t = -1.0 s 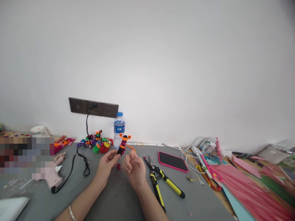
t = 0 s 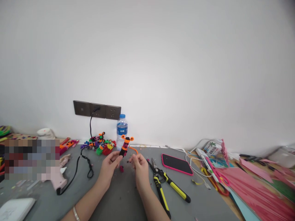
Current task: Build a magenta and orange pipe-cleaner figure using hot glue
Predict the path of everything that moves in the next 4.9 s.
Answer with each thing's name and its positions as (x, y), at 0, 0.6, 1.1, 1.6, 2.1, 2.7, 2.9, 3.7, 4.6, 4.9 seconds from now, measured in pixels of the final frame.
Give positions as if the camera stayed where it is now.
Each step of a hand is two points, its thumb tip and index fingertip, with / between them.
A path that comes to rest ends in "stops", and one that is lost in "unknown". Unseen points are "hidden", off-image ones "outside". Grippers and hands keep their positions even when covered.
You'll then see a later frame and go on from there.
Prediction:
pink hot glue gun: (55, 174) (55, 174) (55, 174) (51, 171) (126, 150) (139, 158) (139, 157) (135, 157) stops
right hand: (133, 153)/(134, 162) (135, 154)/(136, 151) (67, 201)/(61, 182) (56, 188)/(61, 165) (114, 164)/(113, 166) (134, 164)/(127, 165) (135, 163)/(128, 164) (132, 163)/(127, 165) (130, 163)/(125, 168) (130, 162)/(127, 168)

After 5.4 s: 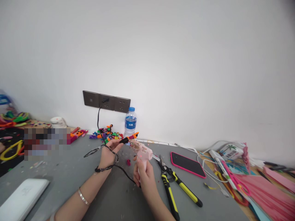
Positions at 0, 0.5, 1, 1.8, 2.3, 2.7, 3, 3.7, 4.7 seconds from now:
black, magenta and orange pipe-cleaner figure: (130, 138) (130, 138) (129, 138) (131, 140) (132, 143) (133, 146) (133, 144) (132, 141) (131, 142)
pink hot glue gun: (143, 152) (140, 153) (142, 152) (151, 154) (87, 146) (69, 154) (71, 158) stops
right hand: (138, 158)/(135, 165) (136, 159)/(131, 164) (138, 158)/(135, 166) (144, 159)/(142, 167) (77, 162)/(89, 143) (68, 174)/(74, 146) (63, 181)/(68, 162) (134, 160)/(129, 159) (131, 157)/(132, 158)

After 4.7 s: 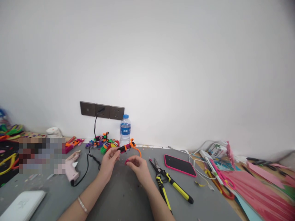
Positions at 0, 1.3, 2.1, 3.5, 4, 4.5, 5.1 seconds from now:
black, magenta and orange pipe-cleaner figure: (127, 147) (128, 146) (129, 147) (132, 151) stops
small magenta pipe-cleaner piece: (127, 162) (134, 153) (135, 153) (131, 157) stops
left hand: (120, 150)/(119, 149) (121, 152)/(121, 151) (126, 155)/(123, 156) (129, 160)/(124, 160) stops
right hand: (127, 162)/(128, 162) (134, 155)/(134, 152) (135, 155)/(135, 151) (131, 157)/(132, 159) (132, 156)/(133, 159) stops

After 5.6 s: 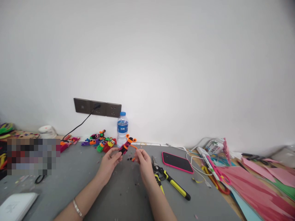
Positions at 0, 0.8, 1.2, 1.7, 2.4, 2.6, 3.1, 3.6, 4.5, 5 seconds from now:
black, magenta and orange pipe-cleaner figure: (126, 145) (131, 149) (132, 151) (131, 151) (132, 151) (132, 151) (131, 150) (131, 150) (123, 144) (127, 149)
left hand: (122, 152)/(120, 150) (124, 154)/(123, 154) (125, 156)/(124, 155) (124, 156)/(123, 154) (122, 156)/(122, 155) (123, 156)/(122, 155) (124, 158)/(123, 158) (124, 158)/(123, 158) (120, 151)/(117, 150) (125, 157)/(121, 157)
right hand: (137, 149)/(136, 154) (135, 151)/(134, 149) (134, 152)/(132, 149) (133, 152)/(132, 150) (128, 156)/(130, 153) (128, 156)/(130, 154) (129, 155)/(133, 156) (128, 155)/(132, 157) (129, 155)/(131, 159) (127, 157)/(128, 153)

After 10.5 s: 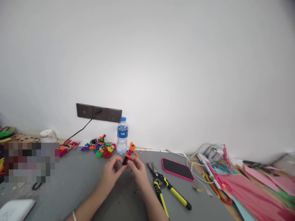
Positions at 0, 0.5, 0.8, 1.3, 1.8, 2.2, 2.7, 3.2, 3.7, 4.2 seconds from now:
left hand: (125, 165)/(122, 164) (125, 164)/(122, 164) (125, 165)/(122, 164) (126, 165)/(122, 165) (126, 164)/(123, 155) stops

